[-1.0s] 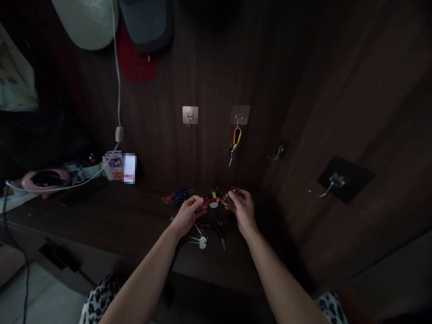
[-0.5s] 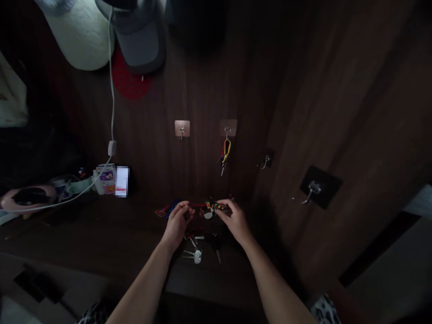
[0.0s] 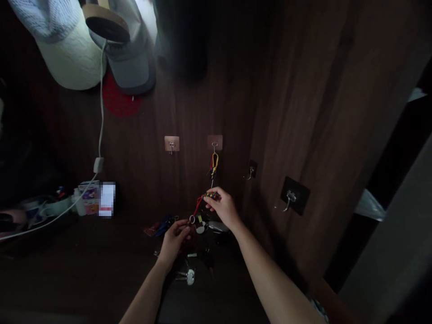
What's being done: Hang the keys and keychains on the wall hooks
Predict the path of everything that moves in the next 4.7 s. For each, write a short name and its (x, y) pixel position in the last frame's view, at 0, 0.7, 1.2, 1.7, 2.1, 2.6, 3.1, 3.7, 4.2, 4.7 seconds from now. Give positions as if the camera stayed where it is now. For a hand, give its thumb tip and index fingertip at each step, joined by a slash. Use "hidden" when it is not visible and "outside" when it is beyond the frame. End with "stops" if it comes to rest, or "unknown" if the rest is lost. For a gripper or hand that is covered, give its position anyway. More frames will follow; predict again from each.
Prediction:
red cord keychain with multicolored braid and ring: (204, 199) (206, 148) (213, 157) (211, 177) (218, 179) stops
reddish-brown strap keychain: hidden hidden hidden hidden hidden (192, 231) (192, 231) (191, 235) (194, 230) (201, 224)
left hand: (190, 228)/(189, 223) (190, 229)/(189, 226) (191, 229)/(190, 227) (192, 229)/(191, 228) (189, 228)/(189, 225) (171, 221)/(171, 221) (182, 239)/(182, 241) (188, 238)/(189, 240) (194, 235)/(195, 236) (191, 232)/(192, 227)
right hand: (204, 198)/(207, 194) (214, 148)/(214, 144) (221, 156)/(222, 152) (219, 179)/(219, 179) (219, 205)/(218, 203) (219, 219)/(215, 219) (217, 222)/(210, 222) (210, 226)/(203, 226) (200, 226)/(194, 223) (211, 218)/(214, 209)

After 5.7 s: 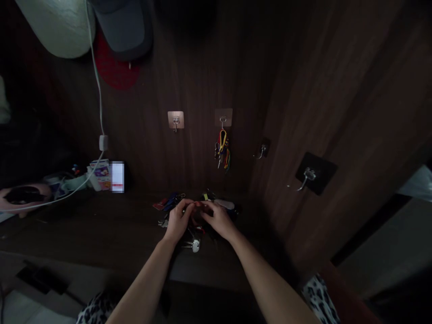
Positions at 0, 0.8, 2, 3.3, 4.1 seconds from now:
reddish-brown strap keychain: (198, 208) (206, 194) (222, 169) (226, 135) (227, 135)
right hand: (202, 213)/(199, 203) (222, 196)/(222, 182) (219, 161)/(219, 161) (229, 142)/(229, 141) (222, 199)/(219, 198)

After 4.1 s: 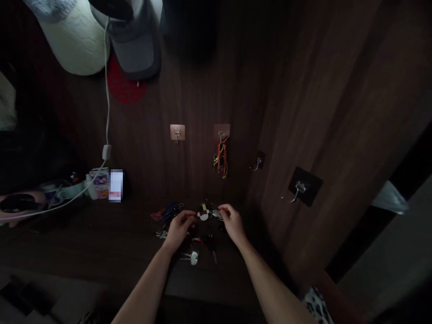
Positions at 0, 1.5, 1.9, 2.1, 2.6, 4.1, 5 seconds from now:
key on red loop keychain: (196, 240) (198, 236) (191, 215) (192, 214) (196, 215) (190, 217) (205, 222)
left hand: (195, 217)/(196, 215) (194, 231)/(196, 233) (189, 211)/(188, 211) (188, 211)/(187, 210) (187, 210)/(187, 206) (185, 209)/(187, 213) (197, 218)/(197, 222)
right hand: (221, 209)/(218, 209) (212, 218)/(207, 219) (202, 223)/(198, 214) (196, 226)/(193, 214) (207, 213)/(203, 210) (198, 223)/(198, 223) (202, 217)/(203, 222)

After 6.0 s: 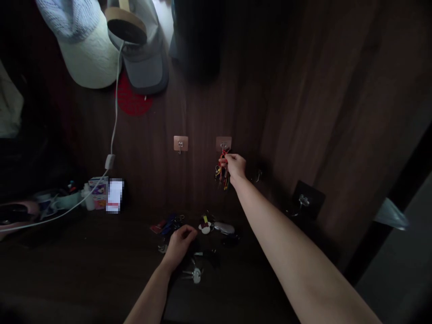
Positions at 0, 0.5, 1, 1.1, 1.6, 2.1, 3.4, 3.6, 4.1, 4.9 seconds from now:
black-headed key: (215, 261) (215, 261) (215, 261) (215, 261) (215, 261) (215, 261) (215, 261) (215, 261) (209, 257) (205, 262)
black car key fob: (229, 240) (229, 240) (229, 240) (229, 240) (229, 240) (229, 240) (229, 240) (229, 240) (229, 240) (229, 250)
left hand: (196, 232)/(196, 236) (197, 232)/(196, 236) (196, 230)/(195, 235) (196, 230)/(194, 234) (170, 219)/(170, 217) (141, 229)/(140, 225) (186, 234)/(190, 235) (186, 233)/(189, 234) (191, 238)/(194, 239) (192, 235)/(193, 237)
right hand: (226, 156)/(225, 156) (223, 161)/(225, 163) (224, 188)/(227, 188) (225, 196)/(227, 196) (227, 223)/(227, 224) (228, 223)/(228, 223) (225, 224)/(224, 225) (215, 238)/(214, 241) (206, 253)/(201, 250) (231, 227)/(228, 229)

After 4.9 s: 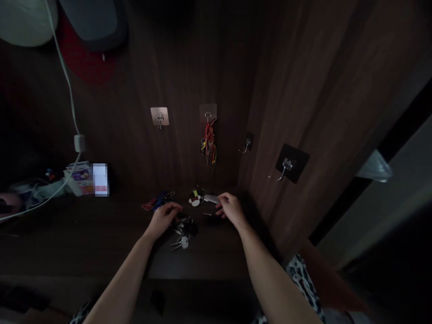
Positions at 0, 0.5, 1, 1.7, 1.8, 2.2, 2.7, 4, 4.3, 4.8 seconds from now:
black car key fob: (215, 218) (202, 237) stops
silver key fob with round white tag: (209, 199) (210, 199) (191, 222) stops
small dark keys on ring: hidden (204, 191) (204, 191) (204, 191) (205, 192) (205, 195) (194, 204) (185, 207) (185, 206) (193, 201)
left hand: (179, 209)/(182, 210) (178, 209)/(181, 209) (178, 209)/(183, 206) (177, 203)/(179, 215) (177, 203)/(179, 215) (179, 206)/(180, 217) (184, 210)/(186, 201) (181, 206)/(182, 209) (182, 206)/(183, 209) (184, 206)/(188, 203)
right hand: (218, 198)/(216, 199) (213, 204)/(211, 195) (194, 227)/(190, 219) (210, 195)/(205, 190) (208, 197)/(205, 193) (210, 193)/(211, 193) (197, 198)/(200, 200) (187, 210)/(188, 207) (187, 209)/(189, 209) (196, 199)/(196, 200)

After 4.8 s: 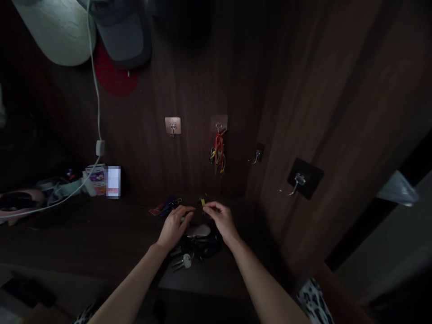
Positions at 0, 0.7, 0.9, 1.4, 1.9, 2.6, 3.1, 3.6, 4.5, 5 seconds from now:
small dark keys on ring: (200, 210) (212, 208) (213, 209) (208, 208) (240, 174) (249, 168) stops
key with yellow-green tag: (203, 202) (203, 202) (203, 202) (203, 202) (203, 202) (203, 202) (203, 202) (202, 202) (197, 210) (200, 208)
left hand: (192, 214)/(196, 211) (208, 209)/(207, 210) (209, 209)/(209, 210) (203, 208)/(205, 208) (185, 205)/(187, 206) (185, 206)/(188, 207) (183, 207)/(186, 203) (186, 209)/(190, 207) (192, 213)/(196, 211) (194, 210)/(196, 213)
right hand: (204, 207)/(204, 209) (216, 203)/(214, 205) (215, 205)/(213, 205) (211, 208)/(213, 210) (243, 171)/(243, 173) (247, 170)/(250, 167) (234, 193)/(236, 186) (199, 213)/(197, 204) (201, 211)/(197, 212) (204, 209)/(201, 209)

